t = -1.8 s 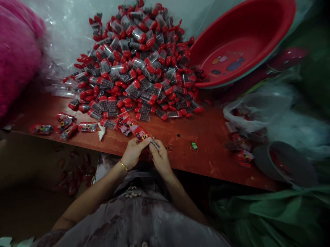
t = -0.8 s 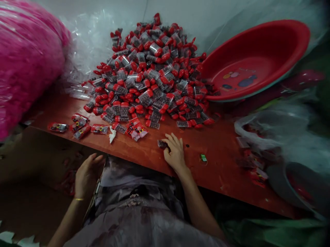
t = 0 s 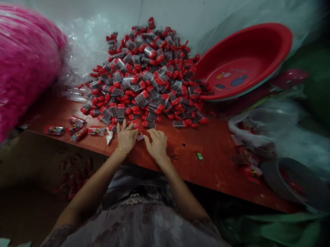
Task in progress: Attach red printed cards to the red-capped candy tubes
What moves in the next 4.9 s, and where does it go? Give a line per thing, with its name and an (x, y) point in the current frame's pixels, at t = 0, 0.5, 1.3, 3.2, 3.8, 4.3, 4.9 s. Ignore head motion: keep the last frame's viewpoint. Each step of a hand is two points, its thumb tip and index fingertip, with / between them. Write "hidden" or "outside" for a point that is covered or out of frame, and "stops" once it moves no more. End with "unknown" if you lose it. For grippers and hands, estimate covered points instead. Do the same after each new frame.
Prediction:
red-capped candy tube: hidden hidden (159, 145) (161, 151) (156, 149) stops
red printed card sleeve: (140, 133) (147, 131) (140, 142) (147, 142) (147, 140) (146, 137) (149, 135)
left hand: (138, 131)/(140, 132) (145, 129)/(145, 125) (143, 139)/(140, 142) (152, 146)/(152, 151) (152, 147)/(154, 149) (151, 148)/(153, 152) (154, 146)/(155, 144)
right hand: (145, 136)/(146, 131) (151, 132)/(147, 135) (155, 144)/(159, 139) (158, 152)/(156, 149) (155, 152)/(153, 151) (153, 150)/(153, 148) (157, 148)/(154, 149)

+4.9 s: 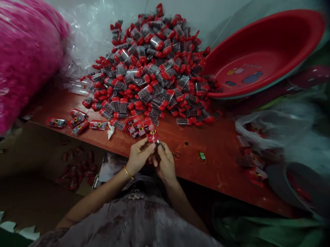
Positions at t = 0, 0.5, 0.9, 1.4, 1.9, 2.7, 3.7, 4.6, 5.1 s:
red-capped candy tube: (158, 145) (156, 146) (160, 147) (157, 148) (158, 143) (158, 144) (168, 140) stops
red printed card sleeve: (151, 132) (143, 130) (143, 132) (145, 134) (148, 135) hidden (151, 151) (153, 150) (136, 143)
left hand: (155, 143)/(156, 141) (144, 128)/(141, 133) (145, 128)/(140, 134) (147, 130)/(144, 135) (154, 137)/(150, 139) unknown
right hand: (159, 145)/(156, 146) (161, 147)/(157, 145) (168, 146)/(161, 143) (161, 155)/(157, 144) (160, 150)/(157, 139) (157, 149)/(158, 140) (164, 145)/(165, 133) (159, 148)/(154, 153) (151, 144)/(144, 144)

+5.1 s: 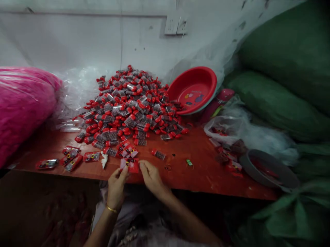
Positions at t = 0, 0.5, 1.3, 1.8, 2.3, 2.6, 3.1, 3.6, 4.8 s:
red-capped candy tube: (158, 154) (158, 154) (146, 164) (143, 164) (138, 165) (137, 164) (138, 165) (137, 166) (132, 164)
red printed card sleeve: (130, 165) (132, 166) (131, 161) (127, 161) (125, 161) (122, 161) (123, 162) (125, 162) (129, 163)
left hand: (128, 168)/(128, 169) (130, 164)/(130, 167) (129, 161)/(128, 165) (125, 161)/(125, 164) (121, 161)/(123, 165) (118, 161)/(120, 166) (119, 161)/(121, 169) (121, 161)/(123, 168) (130, 162)/(132, 166)
right hand: (143, 163)/(137, 164) (162, 157)/(155, 152) (150, 165)/(146, 167) (146, 165)/(142, 165) (140, 166)/(138, 168) (139, 166)/(136, 167) (141, 166)/(138, 168) (139, 167)/(137, 171) (133, 171)/(134, 167)

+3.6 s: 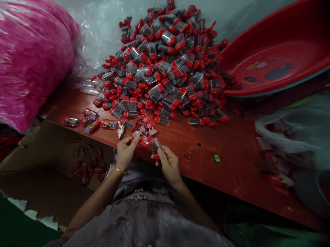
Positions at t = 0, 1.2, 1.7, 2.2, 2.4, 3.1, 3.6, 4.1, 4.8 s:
red-capped candy tube: (156, 148) (149, 144) (132, 149) hidden hidden hidden hidden hidden hidden
red printed card sleeve: (143, 139) (147, 140) (134, 145) hidden hidden hidden hidden hidden hidden
red-capped candy tube: (163, 119) (163, 119) (163, 119) (162, 122) (168, 135) (165, 141) stops
red printed card sleeve: hidden hidden hidden hidden hidden hidden (152, 120) (152, 124) (161, 119)
left hand: (139, 137)/(139, 143) (149, 141)/(150, 144) (141, 154)/(141, 156) unknown
right hand: (158, 148)/(154, 150) (150, 149)/(151, 145) (136, 157)/(139, 159) (166, 127)/(161, 120) (174, 140)/(165, 132) (155, 124)/(159, 124) (152, 122)/(155, 122) (154, 123)/(156, 122) (166, 119)/(162, 124)

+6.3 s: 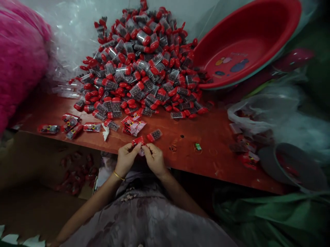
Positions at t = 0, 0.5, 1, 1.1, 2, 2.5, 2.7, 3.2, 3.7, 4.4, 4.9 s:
red-capped candy tube: (154, 136) (155, 136) (153, 137) (153, 138) (149, 157) (145, 152) (145, 147) (139, 142) (76, 152) hidden hidden
red printed card sleeve: (139, 144) (132, 145) (131, 147) (130, 147) (131, 145) (131, 144) (132, 140) (129, 137) (73, 152) hidden hidden
red-capped candy tube: (179, 115) (179, 115) (179, 115) (179, 115) (179, 115) (179, 115) (179, 115) (179, 115) (179, 115) (154, 133) (154, 133)
left hand: (142, 145)/(143, 144) (136, 142)/(135, 144) (134, 143)/(133, 146) (132, 142)/(133, 146) (131, 141)/(132, 144) (137, 145)/(137, 146) (140, 145)/(140, 144) (138, 142)/(138, 149) (84, 151)/(91, 150) (139, 121)/(139, 116) (147, 137)/(152, 134)
right hand: (144, 146)/(142, 153) (154, 136)/(158, 132) (161, 139)/(160, 128) (158, 142)/(153, 131) (147, 158)/(145, 158) (143, 152)/(142, 154) (143, 147)/(142, 150) (140, 146)/(140, 150) (170, 118)/(176, 112) (152, 137)/(153, 129) (154, 133)/(148, 133)

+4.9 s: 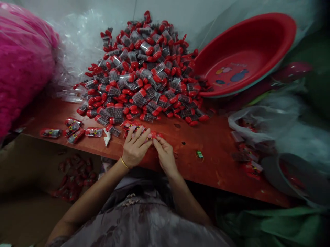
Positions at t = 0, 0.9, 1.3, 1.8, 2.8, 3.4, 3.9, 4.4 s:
red-capped candy tube: (155, 140) (157, 140) (160, 140) (166, 149) (155, 156) (154, 150) (147, 150) (150, 152)
red printed card sleeve: (150, 136) (144, 146) (141, 143) (141, 144) (141, 147) (141, 141) (134, 141) (140, 144)
left hand: (149, 144)/(154, 141) (146, 147)/(145, 148) (142, 142)/(138, 147) (141, 143)/(138, 148) (144, 146)/(144, 147) (148, 148)/(148, 152) (143, 143)/(146, 145) (149, 147)/(151, 147)
right hand: (155, 140)/(150, 139) (150, 146)/(149, 153) (157, 144)/(158, 139) (165, 151)/(164, 147) (156, 158)/(155, 156) (153, 154)/(150, 151) (147, 155)/(145, 152) (150, 158)/(149, 156)

